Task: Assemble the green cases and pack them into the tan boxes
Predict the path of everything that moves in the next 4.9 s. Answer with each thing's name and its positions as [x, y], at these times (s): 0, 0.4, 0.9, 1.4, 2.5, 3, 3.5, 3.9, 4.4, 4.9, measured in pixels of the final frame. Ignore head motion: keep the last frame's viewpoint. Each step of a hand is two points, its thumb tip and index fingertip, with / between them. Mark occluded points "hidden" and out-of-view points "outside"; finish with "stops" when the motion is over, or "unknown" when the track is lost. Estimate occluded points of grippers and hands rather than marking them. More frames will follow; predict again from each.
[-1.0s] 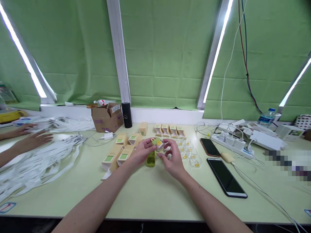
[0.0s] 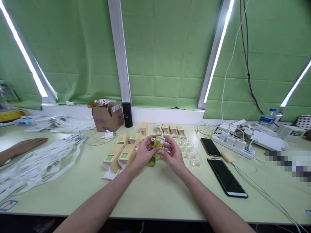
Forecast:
green case: [157, 142] [161, 148] [162, 148] [160, 147] [147, 138] [148, 138] [148, 138] [148, 138] [150, 141] [157, 143]
clear lid with yellow dot: [161, 144] hidden hidden hidden [173, 138] [187, 153] [187, 160] [187, 160] [189, 163] [189, 163]
pale pink rounded insert: hidden hidden hidden hidden [151, 138] [152, 138] [152, 138] [152, 138] [154, 141] [161, 144]
left hand: [162, 148]/[157, 138] [155, 151]/[160, 145] [158, 150]/[160, 151] [156, 147]/[158, 150] [147, 136]/[142, 140] [148, 138]/[143, 140] [147, 138]/[143, 140] [149, 138]/[143, 140] [150, 140]/[148, 141] [159, 145]/[157, 146]
right hand: [160, 151]/[164, 138] [162, 153]/[162, 141] [164, 152]/[163, 142] [162, 152]/[162, 142] [177, 137]/[178, 135] [189, 154]/[188, 156] [194, 162]/[190, 165] [194, 163]/[190, 163] [162, 149]/[160, 136] [158, 150]/[161, 140]

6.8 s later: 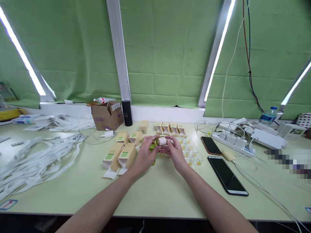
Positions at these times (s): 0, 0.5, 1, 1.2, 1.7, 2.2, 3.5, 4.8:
pale pink rounded insert: [162, 141] [162, 142] [163, 146] [163, 146] [162, 146] [164, 145] [172, 139] [169, 149]
left hand: [158, 145]/[159, 137] [160, 145]/[161, 137] [160, 146]/[163, 140] [160, 147]/[164, 140] [159, 147]/[163, 140] [161, 146]/[164, 139] [156, 141]/[154, 134] [155, 140]/[152, 133]
right hand: [166, 138]/[166, 138] [163, 146]/[159, 137] [165, 149]/[160, 142] [164, 150]/[160, 142] [164, 148]/[159, 141] [165, 147]/[161, 141] [176, 137]/[170, 138] [172, 153]/[166, 147]

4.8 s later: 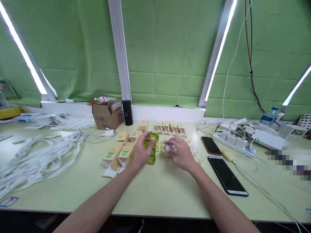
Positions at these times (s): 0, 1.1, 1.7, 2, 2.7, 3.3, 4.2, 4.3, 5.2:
green case: [154, 137] [154, 137] [154, 137] [154, 137] [156, 139] [161, 142] [165, 145] stops
pale pink rounded insert: [169, 148] [169, 158] [169, 158] [169, 158] [169, 157] [169, 157] hidden hidden hidden
small pale yellow plastic clip: [153, 137] [153, 137] [153, 137] [154, 136] [155, 139] [158, 141] [162, 145] stops
left hand: [155, 140]/[152, 133] [155, 140]/[152, 133] [155, 140]/[152, 133] [155, 140]/[152, 132] [157, 143]/[154, 134] [160, 145]/[158, 144] [160, 146]/[160, 138] [160, 146]/[161, 139] [159, 145]/[160, 145]
right hand: [171, 152]/[166, 146] [172, 160]/[169, 157] [173, 160]/[169, 156] [174, 160]/[168, 153] [170, 148]/[165, 144] [162, 154]/[164, 139] [163, 150]/[165, 141] stops

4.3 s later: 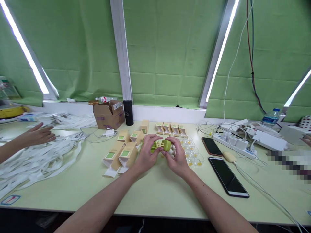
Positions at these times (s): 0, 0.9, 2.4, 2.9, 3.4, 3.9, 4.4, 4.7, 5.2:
left hand: [160, 146]/[162, 139] [160, 146]/[161, 145] [160, 146]/[161, 145] [162, 147]/[162, 139] [163, 149]/[164, 138] [162, 150]/[165, 142] stops
right hand: [164, 150]/[166, 140] [164, 151]/[164, 140] [163, 151]/[162, 139] [165, 149]/[167, 135] [167, 150]/[167, 138] [169, 148]/[164, 146] [170, 147]/[165, 148] [169, 147]/[165, 149] [169, 148]/[166, 151]

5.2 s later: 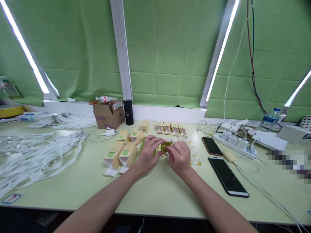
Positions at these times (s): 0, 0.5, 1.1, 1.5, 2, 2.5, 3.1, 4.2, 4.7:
green case: [165, 147] [165, 146] [164, 144] [158, 138] [149, 133] [147, 132] [147, 132] [142, 156] [142, 158]
small pale yellow plastic clip: hidden hidden [164, 145] [166, 148] [165, 149] [160, 154] stops
left hand: [163, 150]/[166, 141] [162, 149]/[165, 141] [161, 148]/[163, 140] [157, 142]/[156, 133] [147, 132]/[149, 136] [144, 132]/[147, 135] [146, 132]/[147, 136] [141, 161]/[138, 168] [141, 161]/[139, 168]
right hand: [169, 147]/[166, 151] [169, 148]/[165, 151] [169, 149]/[164, 152] [171, 147]/[167, 149] [168, 147]/[165, 149] [164, 153]/[162, 155] [162, 153]/[161, 154] [159, 172]/[157, 173] [159, 172]/[156, 171]

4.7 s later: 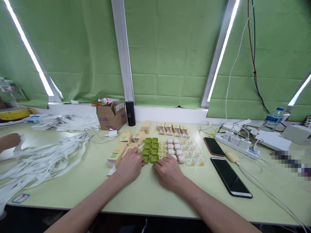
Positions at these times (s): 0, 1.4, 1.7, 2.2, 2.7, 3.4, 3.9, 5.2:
closed tan box: [146, 129] [146, 129] [146, 129] [146, 129] [147, 126] [166, 141] [167, 142] [159, 143]
left hand: [144, 161]/[142, 169] [143, 147]/[142, 150] [144, 136]/[144, 130] [153, 133]/[150, 128] [154, 127]/[154, 123] [160, 141]/[158, 138] [159, 142]/[161, 139] [155, 147]/[155, 137]
right hand: [161, 172]/[158, 171] [159, 173]/[157, 175] [157, 176]/[157, 178] [153, 176]/[156, 178] [155, 173]/[157, 174] [166, 151]/[172, 136] [166, 152]/[172, 137] [175, 147]/[175, 139]

